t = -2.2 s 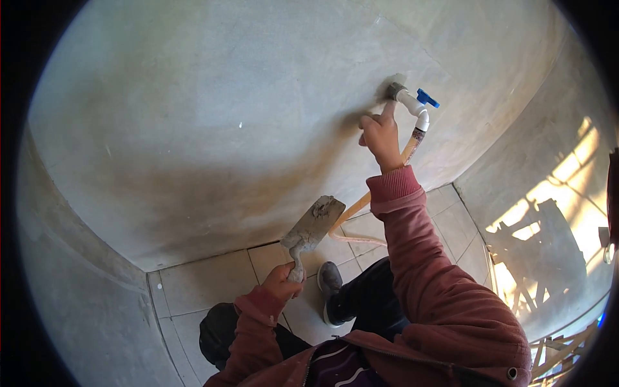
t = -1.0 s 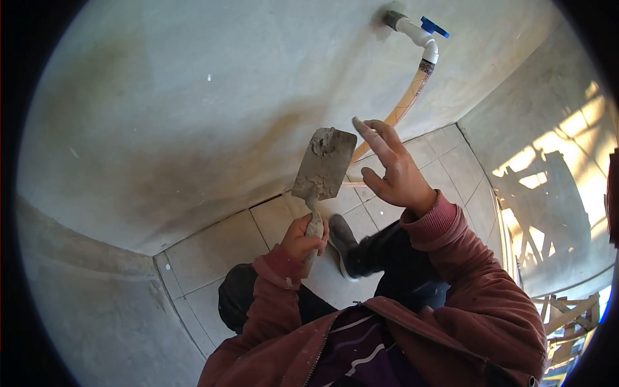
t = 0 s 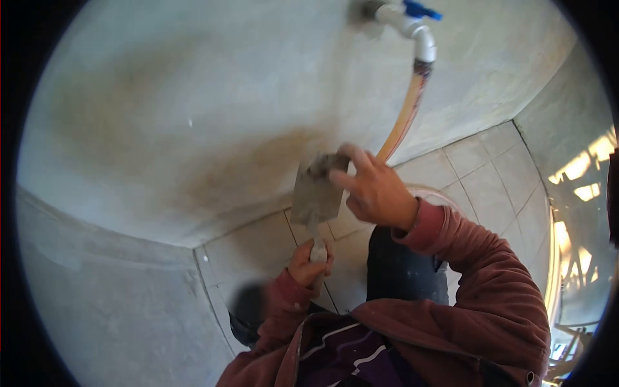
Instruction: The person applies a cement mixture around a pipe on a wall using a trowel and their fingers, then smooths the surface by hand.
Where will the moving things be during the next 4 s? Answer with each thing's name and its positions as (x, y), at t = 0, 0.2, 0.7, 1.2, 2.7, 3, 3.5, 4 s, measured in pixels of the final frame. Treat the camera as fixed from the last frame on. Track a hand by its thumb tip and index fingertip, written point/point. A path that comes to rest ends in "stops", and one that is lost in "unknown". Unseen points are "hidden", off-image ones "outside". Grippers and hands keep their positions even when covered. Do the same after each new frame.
metal trowel with cement: (316, 200) (292, 202) (286, 206) (287, 206) (279, 212) stops
left hand: (325, 266)/(328, 252) (313, 268)/(315, 253) (336, 265)/(329, 252) (344, 247)/(333, 236) (335, 255)/(327, 247) stops
right hand: (358, 190)/(335, 173) (402, 177)/(394, 152) (442, 34)/(457, 23) (429, 60)/(436, 46) (415, 47)/(411, 23) (419, 52)/(423, 18) (402, 61)/(402, 31) (404, 50)/(401, 25)

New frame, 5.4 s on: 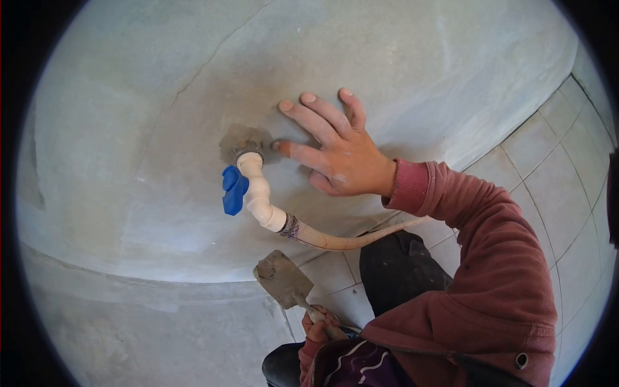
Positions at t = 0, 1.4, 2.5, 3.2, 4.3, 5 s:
right hand: (314, 164)/(277, 157) (301, 179)/(270, 163) (278, 205)/(250, 184) (289, 135)/(256, 148) (274, 206)/(235, 161) (283, 202)/(240, 165)

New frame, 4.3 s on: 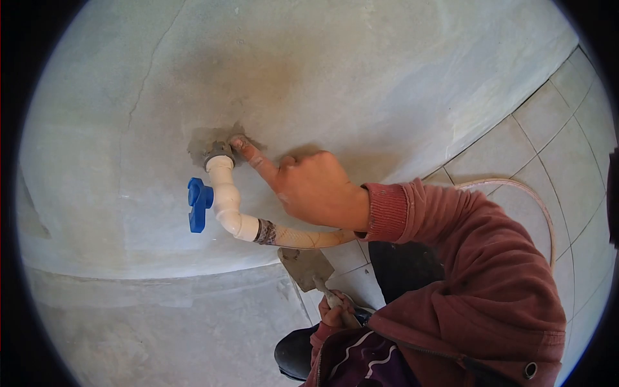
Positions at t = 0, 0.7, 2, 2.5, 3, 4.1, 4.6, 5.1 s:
metal trowel with cement: (309, 271) (312, 269) (314, 264) (314, 264) (319, 262) (299, 270) stops
right hand: (291, 184)/(245, 139) (300, 179)/(250, 143) (294, 126)/(247, 111) (296, 118)/(256, 113) (226, 124)/(220, 140) (298, 264)/(267, 263) (304, 266)/(283, 265) (195, 146)/(184, 169)

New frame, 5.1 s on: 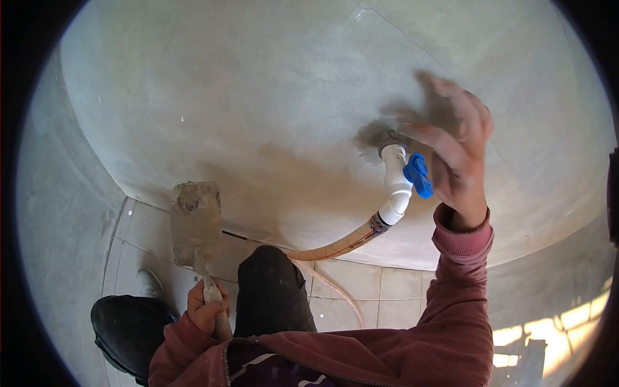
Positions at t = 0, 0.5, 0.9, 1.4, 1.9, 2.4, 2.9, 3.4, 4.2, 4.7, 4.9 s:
metal trowel with cement: (197, 235) (195, 233) (195, 233) (177, 243) (208, 270) (205, 264) (210, 266) (218, 264) (228, 274) (231, 277) (230, 279)
left hand: (222, 306)/(222, 294) (220, 302)/(220, 291) (219, 302)/(219, 291) (222, 290)/(217, 269) (311, 135)/(366, 127) (321, 109)/(384, 131) (320, 107)/(385, 133) (325, 124)/(384, 137) (347, 156)/(392, 146) (347, 154)/(383, 144) (345, 155)/(376, 146)
right hand: (434, 138)/(420, 127) (426, 140)/(416, 137) (452, 145)/(445, 143) (235, 321)/(230, 272) (253, 318)/(250, 281) (251, 317)/(251, 283) (252, 319)/(253, 287) (257, 318)/(257, 285) (255, 316)/(253, 283) stops

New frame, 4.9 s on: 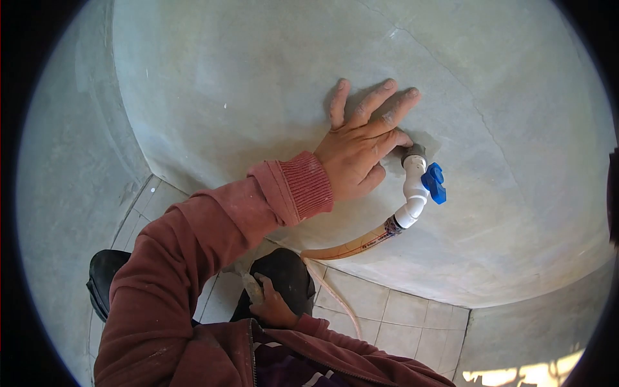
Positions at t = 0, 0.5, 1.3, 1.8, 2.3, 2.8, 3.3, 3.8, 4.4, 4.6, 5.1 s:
metal trowel with cement: (239, 266) (240, 261) (241, 254) (242, 253) (247, 270) (250, 277) (249, 263) (248, 248) stops
left hand: (368, 155)/(397, 150) (374, 159)/(395, 152) (355, 133)/(399, 143) (378, 148)/(399, 148) (374, 165)/(396, 150) (374, 167)/(398, 146) (363, 202)/(391, 184) (368, 154)/(413, 140) (379, 159)/(423, 152) (385, 156)/(417, 146) (399, 152)/(422, 152)

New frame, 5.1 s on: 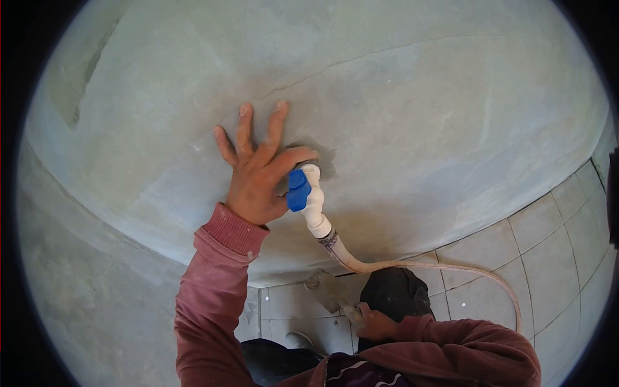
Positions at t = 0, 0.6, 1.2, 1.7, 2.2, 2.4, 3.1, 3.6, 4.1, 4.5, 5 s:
metal trowel with cement: (330, 293) (332, 293) (336, 293) (334, 294) (337, 292) stops
left hand: (302, 173)/(307, 157) (304, 168)/(311, 159) (283, 174)/(276, 155) (277, 162)/(305, 151) (297, 178)/(301, 147) (310, 188)/(291, 159) (326, 193)/(304, 157) (293, 197)/(265, 157) (288, 190)/(275, 160) (284, 183)/(284, 158) (299, 166)/(307, 144)

